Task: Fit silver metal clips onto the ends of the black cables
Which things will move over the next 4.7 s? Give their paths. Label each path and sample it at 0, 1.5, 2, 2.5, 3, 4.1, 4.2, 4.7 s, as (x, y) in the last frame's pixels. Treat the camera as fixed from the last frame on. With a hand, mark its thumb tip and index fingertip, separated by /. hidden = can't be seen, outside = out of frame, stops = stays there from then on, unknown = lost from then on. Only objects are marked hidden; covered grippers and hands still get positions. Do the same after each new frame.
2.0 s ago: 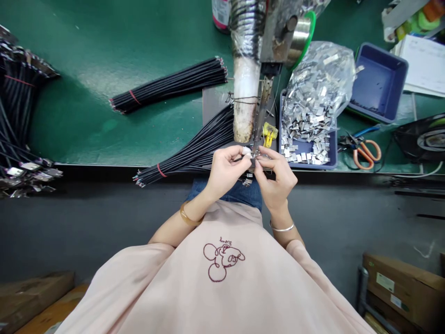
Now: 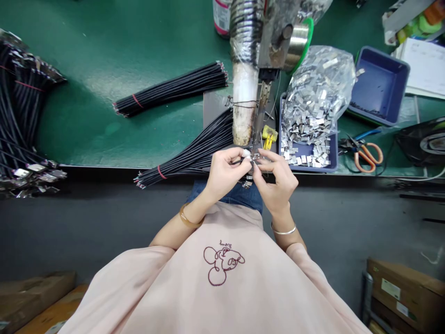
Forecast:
silver metal clip: (254, 159) (255, 177) (251, 173) (257, 172) (254, 170) (253, 158) (254, 159) (257, 189)
left hand: (250, 162)/(249, 166) (248, 182)/(246, 190) (249, 179)/(250, 182) (254, 179)/(253, 180) (253, 174)/(251, 179) (253, 162)/(246, 169) (253, 163)/(247, 169) (249, 190)/(251, 193)
right hand: (256, 167)/(256, 170) (297, 183)/(297, 181) (255, 174)/(253, 174) (264, 171)/(263, 175) (260, 169)/(256, 167) (258, 167)/(256, 170) (258, 168)/(257, 172) (335, 179)/(337, 173)

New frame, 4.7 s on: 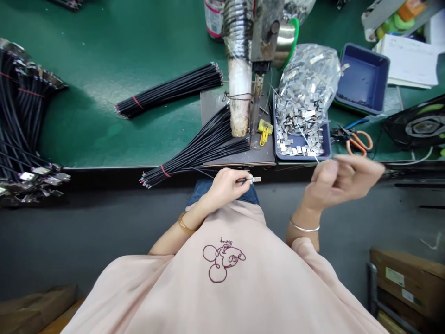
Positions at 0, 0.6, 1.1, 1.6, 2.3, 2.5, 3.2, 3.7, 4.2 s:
silver metal clip: hidden hidden (299, 136) (253, 156) (252, 159) (253, 160) (252, 157) stops
left hand: (250, 180)/(252, 183) (240, 151)/(242, 149) (244, 163)/(250, 161) (254, 162)/(250, 165) (253, 166)/(253, 167) (252, 167)/(253, 170) (255, 166)/(251, 169) (254, 162)/(250, 164) (254, 156)/(249, 161)
right hand: (328, 157)/(329, 152) (289, 146)/(291, 147) (297, 139)/(298, 144) (256, 160)/(254, 160) (255, 161)/(254, 162) (257, 164)/(254, 165) (256, 163)/(254, 162) (262, 166)/(257, 166) (258, 165)/(257, 166)

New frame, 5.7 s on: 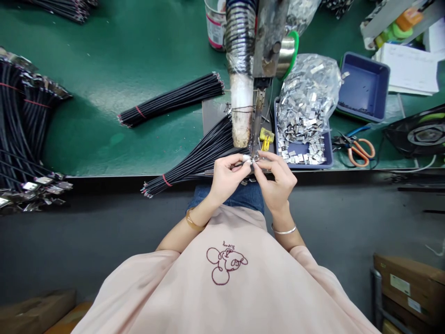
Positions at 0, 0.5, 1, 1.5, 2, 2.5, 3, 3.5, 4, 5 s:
silver metal clip: (254, 160) (256, 164) (254, 165) (253, 160) (254, 160) (255, 174) (253, 172) (255, 162) (255, 158) (258, 191)
left hand: (250, 163)/(251, 167) (252, 168)/(251, 172) (254, 170)/(254, 172) (252, 164)/(252, 167) (252, 165)/(250, 169) (254, 179)/(252, 181) (254, 177)/(253, 180) (253, 165)/(248, 170) (251, 160)/(247, 167) (256, 197)/(258, 184)
right hand: (257, 166)/(255, 168) (258, 168)/(256, 169) (259, 171)/(257, 171) (257, 165)/(255, 167) (257, 169)/(254, 170) (260, 166)/(262, 168) (255, 173)/(256, 176) (266, 168)/(267, 167) (258, 165)/(256, 167) (313, 154)/(314, 152)

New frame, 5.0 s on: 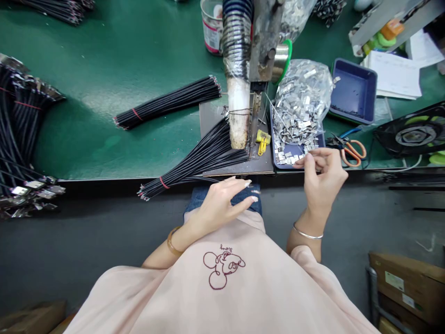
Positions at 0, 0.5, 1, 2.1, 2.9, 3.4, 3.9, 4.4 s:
silver metal clip: hidden (286, 156) (285, 156) (259, 169) (253, 165) stops
right hand: (308, 155)/(309, 153) (291, 156)/(292, 158) (284, 154)/(291, 159) (263, 172)/(262, 175) (256, 173)/(253, 174) (268, 171)/(262, 173) (258, 170)/(259, 171) (263, 172)/(262, 171)

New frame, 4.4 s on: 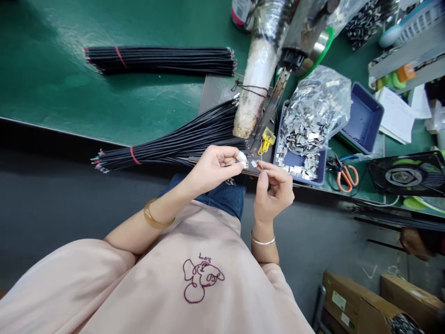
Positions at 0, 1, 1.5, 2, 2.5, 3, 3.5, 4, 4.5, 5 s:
silver metal clip: (254, 164) (252, 155) (252, 156) (252, 155) (253, 171) (252, 168) (247, 168) (250, 170) (251, 160) (251, 155)
left hand: (247, 168)/(243, 172) (249, 156)/(248, 160) (246, 158)/(248, 163) (245, 160)/(248, 165) (244, 173)/(251, 176) (246, 172)/(246, 173) (241, 175)/(239, 179) (244, 174)/(239, 180) (245, 164)/(242, 169) (250, 158)/(245, 162)
right hand: (261, 174)/(260, 171) (253, 164)/(251, 165) (251, 162)/(250, 163) (250, 163)/(250, 163) (260, 162)/(261, 168) (279, 176)/(279, 172) (248, 171)/(248, 172) (257, 168)/(252, 164) (269, 172)/(273, 168) (252, 163)/(250, 164)

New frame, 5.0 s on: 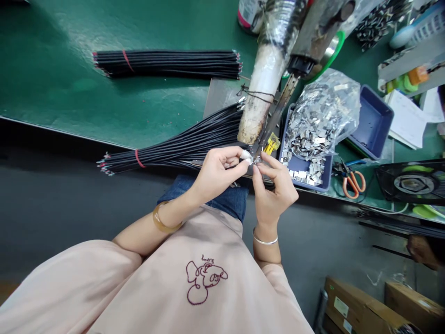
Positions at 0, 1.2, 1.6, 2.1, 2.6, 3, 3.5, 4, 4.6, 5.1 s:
silver metal clip: hidden (294, 151) (288, 174) (253, 173) (260, 169) (261, 172) (256, 170) (260, 167) (258, 170) (256, 171)
left hand: (254, 164)/(249, 167) (240, 156)/(240, 160) (243, 173)/(246, 178) (247, 176)/(241, 182) (248, 173)/(243, 181) (250, 176)/(247, 181) (249, 171)/(247, 176) (248, 173)/(246, 177) (243, 173)/(246, 176) (243, 174)/(248, 175)
right hand: (256, 169)/(254, 169) (296, 152)/(296, 156) (296, 169)/(303, 177) (253, 178)/(252, 183) (264, 177)/(264, 177) (269, 178)/(269, 179) (261, 179)/(262, 179) (263, 179)/(265, 181) stops

